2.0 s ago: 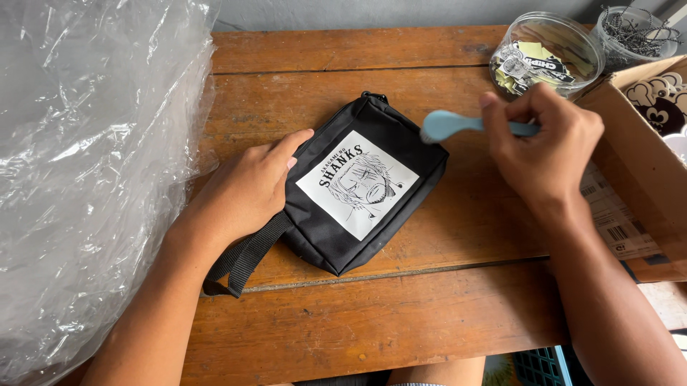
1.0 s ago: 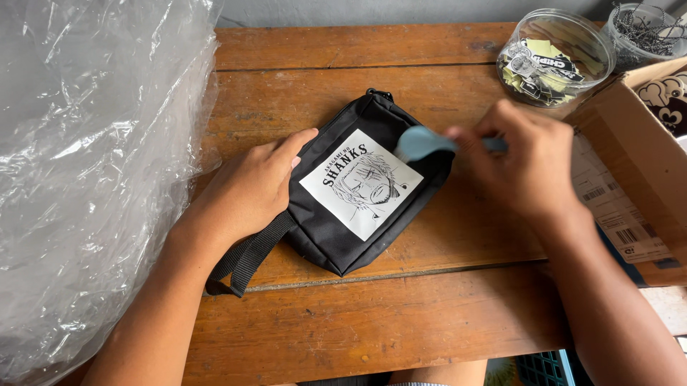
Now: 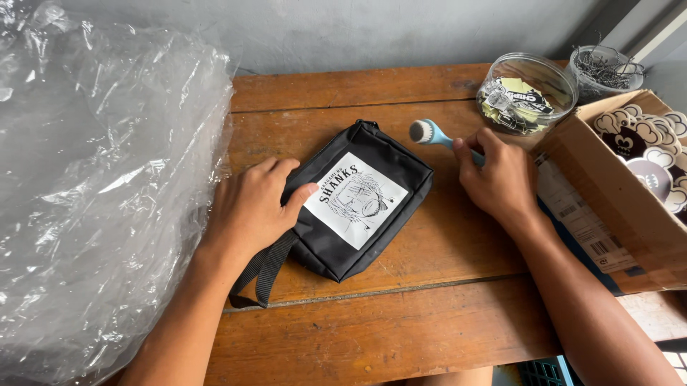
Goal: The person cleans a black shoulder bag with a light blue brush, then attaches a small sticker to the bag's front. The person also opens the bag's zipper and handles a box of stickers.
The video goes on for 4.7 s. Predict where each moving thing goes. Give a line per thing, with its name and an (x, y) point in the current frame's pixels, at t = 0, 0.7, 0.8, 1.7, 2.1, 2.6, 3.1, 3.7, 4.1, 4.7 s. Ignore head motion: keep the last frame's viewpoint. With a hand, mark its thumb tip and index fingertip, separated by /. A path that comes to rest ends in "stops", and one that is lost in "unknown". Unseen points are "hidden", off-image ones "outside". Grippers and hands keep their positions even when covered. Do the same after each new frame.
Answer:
black bag with white Shanks print: (356, 199) (385, 244) (410, 244) (429, 248) (378, 203) (371, 203) (355, 198) (377, 199) (378, 198) (348, 211)
light blue brush: (447, 142) (433, 148) (431, 147) (429, 146) (438, 145) stops
left hand: (312, 196)/(298, 174) (318, 249)/(323, 262) (327, 262)/(348, 249) (368, 283)/(351, 269) (342, 237)/(337, 223) (335, 221)/(330, 226) (372, 224)/(320, 219) (319, 191)/(295, 197) (312, 186)/(301, 166) (359, 235)/(379, 224)
right hand: (456, 150)/(467, 157) (442, 160)/(451, 155) (442, 159)/(449, 152) (440, 151)/(431, 141) (385, 215)/(390, 180) (389, 208)/(383, 185) (400, 243)/(375, 195) (444, 202)/(419, 195) (441, 200)/(413, 196) (420, 243)/(379, 239)

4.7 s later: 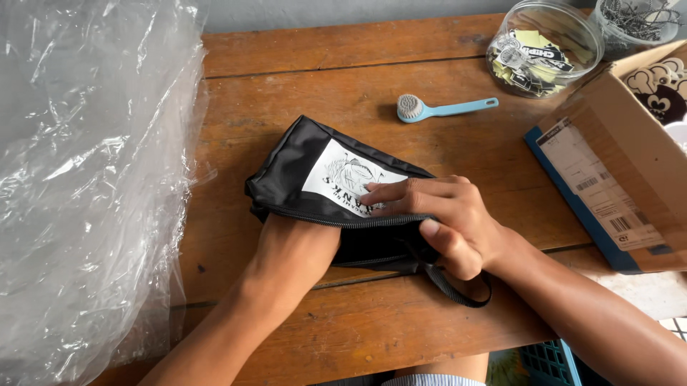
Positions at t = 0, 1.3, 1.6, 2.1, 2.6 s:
black bag with white Shanks print: (343, 191) (342, 162) (346, 152) (335, 152) (311, 152)
left hand: (357, 216)/(378, 202) (322, 193)/(316, 197) (339, 186)/(323, 197) (422, 241)/(407, 177) (361, 211)/(367, 164)
right hand: (429, 231)/(380, 224) (405, 268)/(372, 178) (391, 200)/(378, 172) (405, 212)/(382, 176) (403, 207)/(388, 170)

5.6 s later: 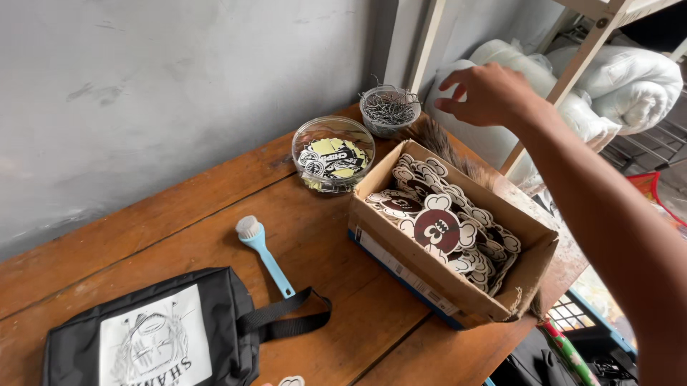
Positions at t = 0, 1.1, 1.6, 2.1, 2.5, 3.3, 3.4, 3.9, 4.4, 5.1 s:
skull-and-crossbones sticker tag: hidden outside (208, 382) (110, 362) (136, 357) (146, 357) (148, 360) (148, 360) (149, 360) (154, 359)
small metal ball chain: hidden (404, 98) (330, 175) (239, 271) (156, 358) (166, 354) (168, 352) (190, 349) (193, 352) (198, 352)
right hand: (435, 108)/(440, 97) (399, 61)/(412, 76) outside (149, 364)/(134, 346) (167, 362)/(152, 325) (173, 354)/(173, 353) (175, 350)/(175, 352) (171, 356)/(185, 354) stops

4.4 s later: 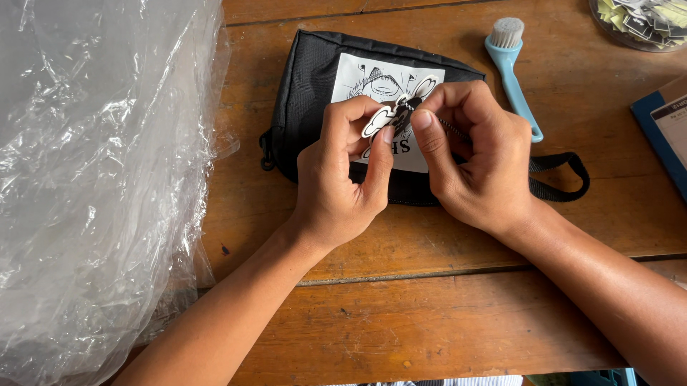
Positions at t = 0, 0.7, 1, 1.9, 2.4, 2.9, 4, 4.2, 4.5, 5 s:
skull-and-crossbones sticker tag: (400, 109) (405, 111) (407, 112) (404, 112) (404, 116) (401, 128) (390, 114) (384, 118) (382, 129) (383, 123)
small metal ball chain: (447, 127) (451, 129) (455, 126) (442, 131) (448, 127) (433, 124) (425, 122) (415, 128) (387, 115) (382, 113)
left hand: (389, 140)/(381, 119) (392, 143)/(390, 119) (392, 142)/(393, 113) (388, 139)/(400, 106) (392, 140)/(401, 99) (376, 157)/(407, 112) (400, 134)/(403, 117) (385, 125)/(395, 107) (356, 106)/(352, 76) (345, 100)/(337, 72)
right hand: (420, 121)/(432, 128) (421, 120)/(432, 124) (430, 118)/(442, 123) (413, 127)/(426, 127) (422, 118)/(433, 120) (411, 121)/(433, 101) (413, 143)/(425, 106) (412, 146)/(421, 100) (409, 142)/(410, 106) (415, 140)/(405, 134)

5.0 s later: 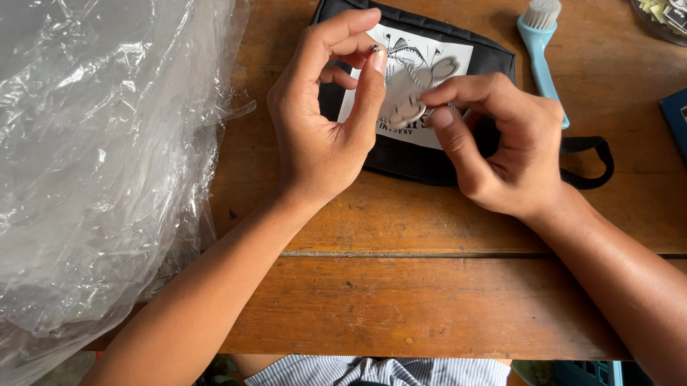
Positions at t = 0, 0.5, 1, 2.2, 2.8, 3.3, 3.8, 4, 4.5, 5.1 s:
skull-and-crossbones sticker tag: (413, 91) (398, 84) (386, 102) (398, 112) (405, 107) (399, 113) (412, 117) (413, 119) (397, 106) (396, 115)
small metal ball chain: (413, 79) (407, 86) (422, 110) (431, 99) (428, 89) (430, 94) (428, 99) (426, 98) (432, 99) (433, 96)
left hand: (377, 61)/(373, 27) (382, 66)/(380, 35) (408, 93)/(417, 62) (425, 104)/(439, 63) (427, 91)/(416, 36) (427, 94)/(424, 45) (418, 91)/(428, 48) (418, 93)/(430, 61) (426, 107)/(424, 55) (425, 108)/(431, 105)
right hand: (443, 113)/(433, 106) (415, 126)/(409, 117) (417, 119)/(438, 103) (423, 113)/(431, 120) (458, 97)/(461, 52) (438, 100)/(448, 94) (437, 104)/(435, 95) (436, 104)/(432, 97) (444, 96)/(446, 102) (449, 103)/(441, 78)

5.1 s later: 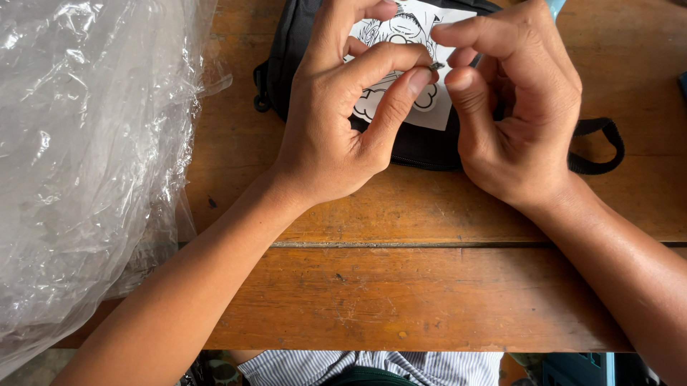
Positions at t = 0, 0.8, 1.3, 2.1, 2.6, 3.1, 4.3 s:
black bag with white Shanks print: (395, 66) (395, 66) (395, 66) (392, 61) (394, 20) (435, 38) outside
skull-and-crossbones sticker tag: (391, 90) (392, 91) (411, 91) (463, 124) (606, 97) hidden (523, 122)
small metal ball chain: (434, 66) (433, 71) (437, 80) (568, 41) (539, 20) hidden (450, 92)
left hand: (424, 81)/(431, 78) (424, 83)/(430, 80) (433, 79)/(430, 98) (310, 60)/(316, 18) (369, 119)/(302, 86) (415, 64)/(356, 91) (407, 68)/(409, 13)
right hand: (452, 75)/(443, 45) (431, 61)/(443, 75) (430, 97)/(438, 66) (565, 44)/(596, 50) (566, 25)/(526, 57) (420, 133)/(403, 150) (470, 70)/(454, 92)

